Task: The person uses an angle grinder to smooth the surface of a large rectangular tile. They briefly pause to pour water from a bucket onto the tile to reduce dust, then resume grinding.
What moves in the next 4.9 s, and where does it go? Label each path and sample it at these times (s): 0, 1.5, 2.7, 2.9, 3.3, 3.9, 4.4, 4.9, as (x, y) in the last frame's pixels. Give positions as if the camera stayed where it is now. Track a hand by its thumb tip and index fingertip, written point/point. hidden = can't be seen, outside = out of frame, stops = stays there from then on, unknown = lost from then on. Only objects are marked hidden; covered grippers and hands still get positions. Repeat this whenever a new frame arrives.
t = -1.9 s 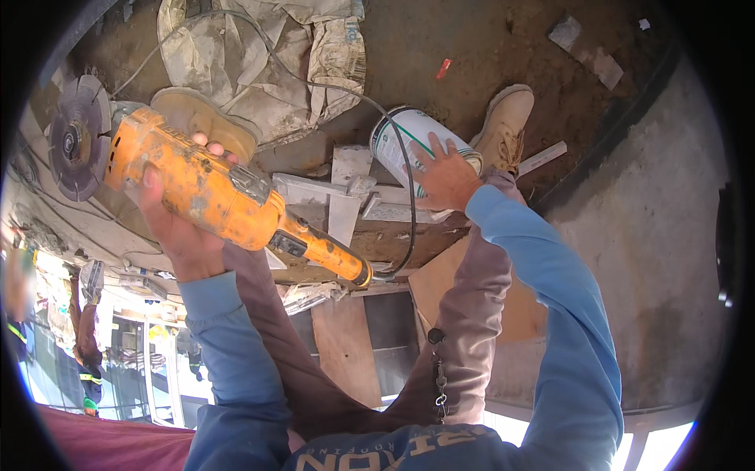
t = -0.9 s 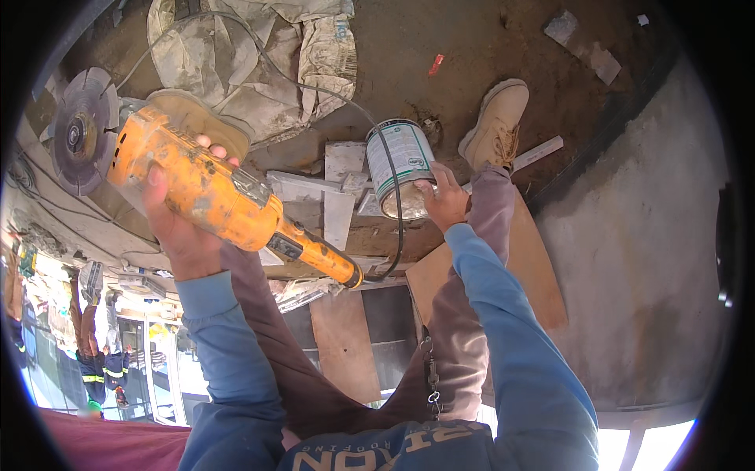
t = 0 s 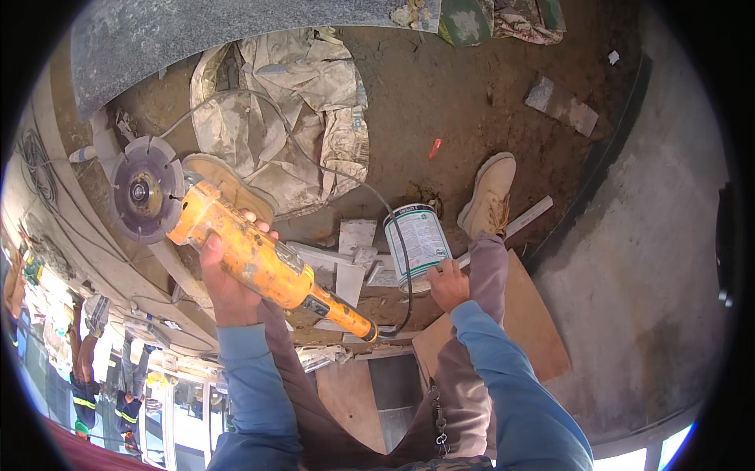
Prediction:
orange angle grinder: (239, 250) (274, 390) (326, 373) (369, 410) (374, 369) (364, 165) (433, 293) (437, 259)
left hand: (207, 237)/(226, 200) (213, 420)/(213, 349) outside/(151, 309) outside/(291, 431) outside/(253, 400) (326, 133)/(323, 92) (424, 380)/(427, 196) (493, 309)/(450, 105)
right hand: (429, 279)/(433, 275) (640, 325)/(668, 275) (615, 165)/(611, 41) (671, 233)/(578, 40) (441, 380)/(401, 263) (404, 240)/(411, 188) (512, 334)/(470, 258) (495, 304)/(457, 259)

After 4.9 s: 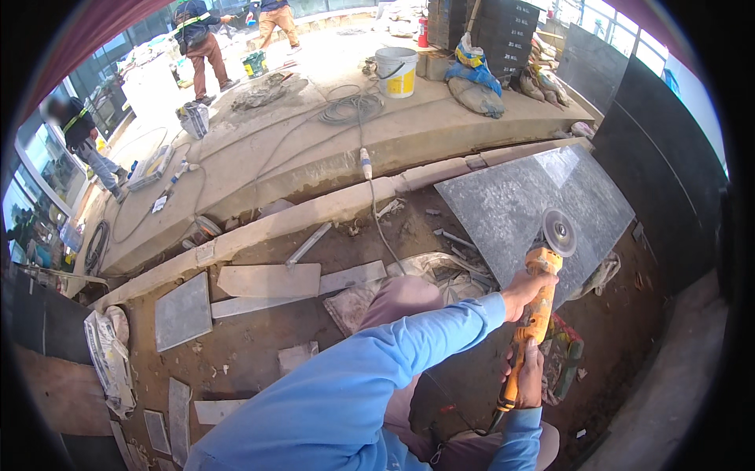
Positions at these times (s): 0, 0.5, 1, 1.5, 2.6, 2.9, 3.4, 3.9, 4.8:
orange angle grinder: (537, 300) (524, 310) (531, 304) (519, 320) (528, 315) stops
left hand: (557, 278)/(550, 281) (544, 291)/(538, 288) (545, 290)/(539, 283) (531, 306)/(528, 305) (538, 298)/(535, 297) (543, 301)/(541, 303) stops
right hand: (536, 338)/(517, 341) (511, 347)/(499, 348) (515, 325)/(524, 310) (506, 336)/(514, 328) (517, 341)/(521, 328) (523, 339)/(527, 325) stops

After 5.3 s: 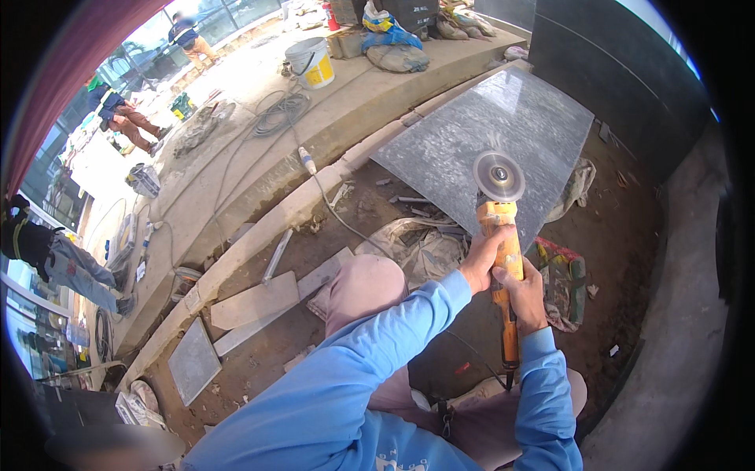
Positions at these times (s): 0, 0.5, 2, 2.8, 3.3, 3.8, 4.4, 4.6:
orange angle grinder: (504, 244) (506, 241) (505, 242) (504, 241) (504, 239) (513, 234) stops
left hand: (509, 227)/(510, 230) (514, 224)/(510, 216) (511, 223)/(509, 220) (510, 223)/(509, 223) (511, 226)/(508, 221) (519, 232)/(524, 217) (529, 239)/(530, 227) (530, 239)/(532, 228)
right hand: (497, 272)/(500, 259) (499, 271)/(504, 246) (499, 271)/(501, 249) (497, 271)/(501, 250) (493, 272)/(500, 250) (498, 267)/(511, 237) (504, 269)/(510, 245) (506, 269)/(512, 247)

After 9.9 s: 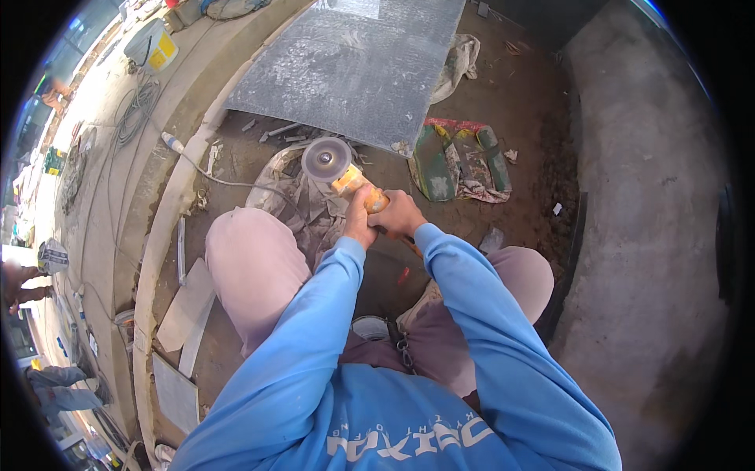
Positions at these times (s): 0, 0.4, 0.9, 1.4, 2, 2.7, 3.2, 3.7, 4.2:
right hand: (374, 220)/(385, 208) (373, 217)/(383, 212) (372, 212)/(381, 210) (371, 213)/(382, 209) (373, 213)/(383, 211) (372, 212)/(381, 211) (366, 209)/(376, 209) (364, 207)/(373, 208) (370, 209)/(376, 209)

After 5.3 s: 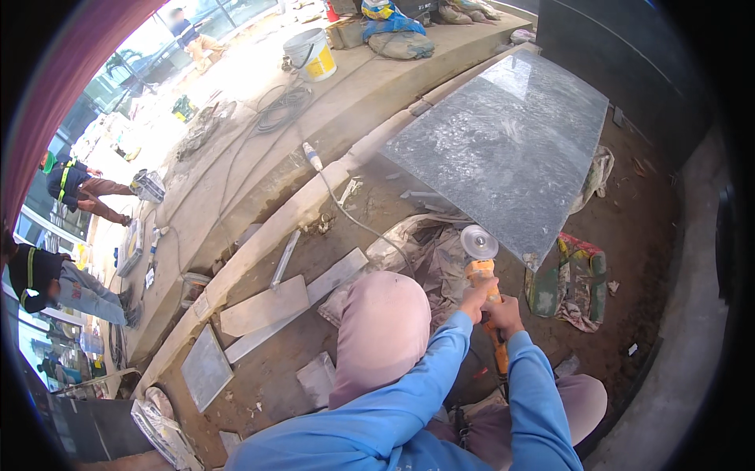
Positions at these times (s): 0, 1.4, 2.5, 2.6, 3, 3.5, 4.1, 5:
orange angle grinder: (487, 291) (489, 291) (485, 286) (485, 285) (482, 282) (480, 280) (478, 276) (487, 289)
left hand: (494, 278)/(490, 284) (495, 282)/(492, 282) (490, 274)/(486, 275) (490, 274)/(486, 275) (488, 273)/(484, 273) (485, 268)/(482, 269) (482, 265)/(477, 264) (493, 276)/(488, 275)
right hand: (480, 304)/(484, 305) (483, 309)/(489, 311) (478, 300)/(484, 303) (477, 301)/(483, 302) (475, 298)/(482, 300) (472, 294)/(480, 297) (471, 290)/(478, 294) (480, 303)/(485, 307)

